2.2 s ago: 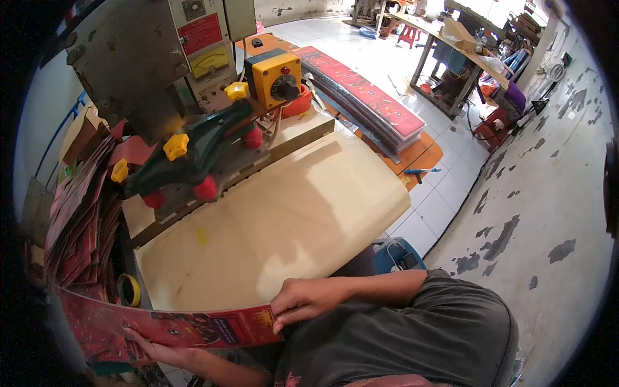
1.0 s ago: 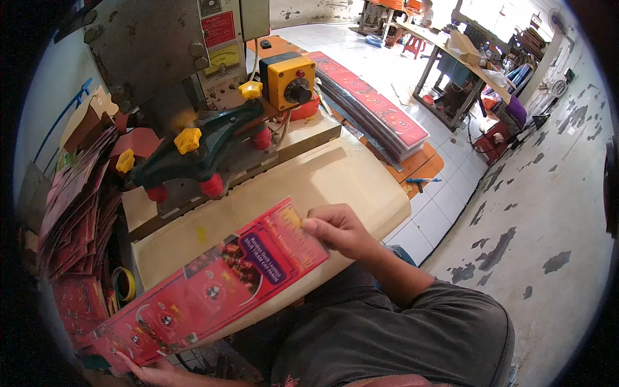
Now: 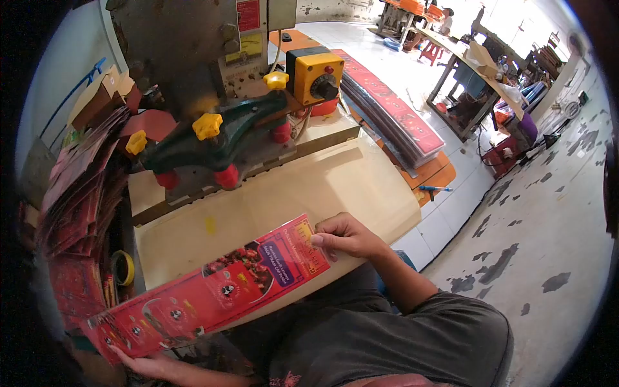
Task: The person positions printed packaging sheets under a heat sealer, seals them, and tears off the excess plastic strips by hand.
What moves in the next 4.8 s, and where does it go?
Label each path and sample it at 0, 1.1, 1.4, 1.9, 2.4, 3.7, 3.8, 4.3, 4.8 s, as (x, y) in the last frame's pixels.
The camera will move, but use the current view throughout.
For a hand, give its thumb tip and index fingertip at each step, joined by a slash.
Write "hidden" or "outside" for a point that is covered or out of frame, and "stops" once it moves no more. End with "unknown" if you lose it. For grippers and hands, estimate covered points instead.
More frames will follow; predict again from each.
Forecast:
red printed packaging sheet: (208, 294) (77, 309) hidden (58, 258) (50, 259) hidden (49, 198) (73, 169) (69, 180)
left hand: (110, 345)/(110, 334) (62, 311)/(58, 295) unknown
right hand: (314, 239)/(322, 253) (298, 251)/(301, 259) (297, 246)/(300, 253) (296, 246)/(298, 252) (297, 245)/(299, 251) (299, 248)/(300, 248) (299, 249)/(300, 250) (304, 250)/(303, 250) (431, 146)/(427, 147)

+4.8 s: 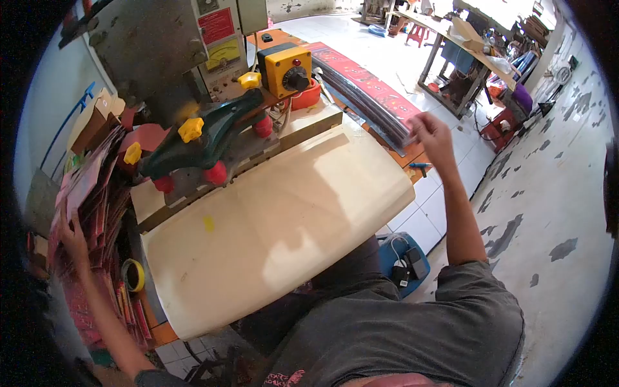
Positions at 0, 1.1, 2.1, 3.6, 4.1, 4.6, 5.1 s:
red printed packaging sheet: (368, 83) (377, 85) (380, 65) (295, 228) (266, 234) (262, 228) (251, 204)
left hand: (72, 211)/(66, 199) (219, 291)/(217, 275) (227, 289)/(226, 273) (165, 306)/(171, 278) (158, 296)/(154, 289) (165, 284)/(159, 279) (160, 261)/(154, 252)
right hand: (414, 121)/(410, 124) (426, 111)/(428, 116) (430, 96)/(426, 89) (433, 159)/(426, 150) (363, 154)/(360, 153) (356, 166)/(353, 151) (341, 154)/(339, 144)

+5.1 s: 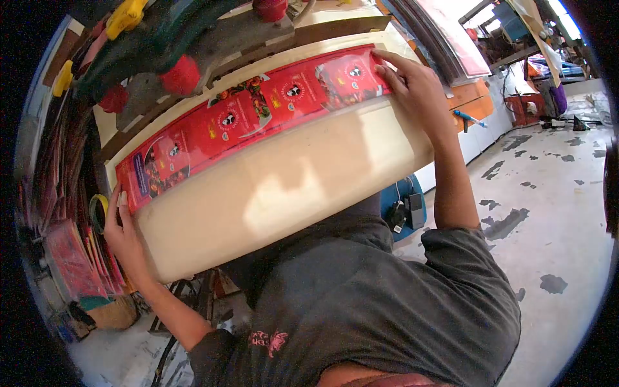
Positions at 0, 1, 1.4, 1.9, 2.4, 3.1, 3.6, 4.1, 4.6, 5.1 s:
red printed packaging sheet: (240, 114) (239, 112) (239, 114) (240, 111) (239, 111) (213, 120) (216, 122) (237, 107) (234, 110) (224, 120)
right hand: (380, 69)/(378, 56) (378, 62)/(374, 55) (382, 67)/(363, 42) (379, 64)/(375, 56) (379, 62)/(376, 57) (380, 60)/(376, 52) stops

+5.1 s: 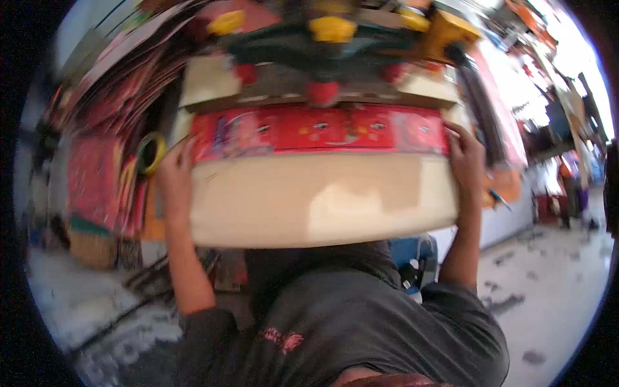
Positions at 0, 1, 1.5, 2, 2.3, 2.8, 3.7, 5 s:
right hand: (449, 132)/(447, 124) (438, 155)/(438, 151) (438, 153)/(437, 151) (438, 154)/(437, 151) (438, 154)/(438, 152) (438, 156)/(439, 152) (438, 155)/(438, 152) (437, 151)/(450, 131)

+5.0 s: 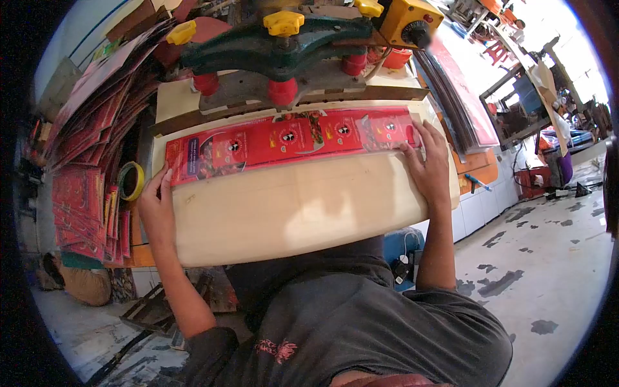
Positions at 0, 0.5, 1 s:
right hand: (405, 145)/(416, 123) (415, 141)/(417, 125) (418, 141)/(418, 127)

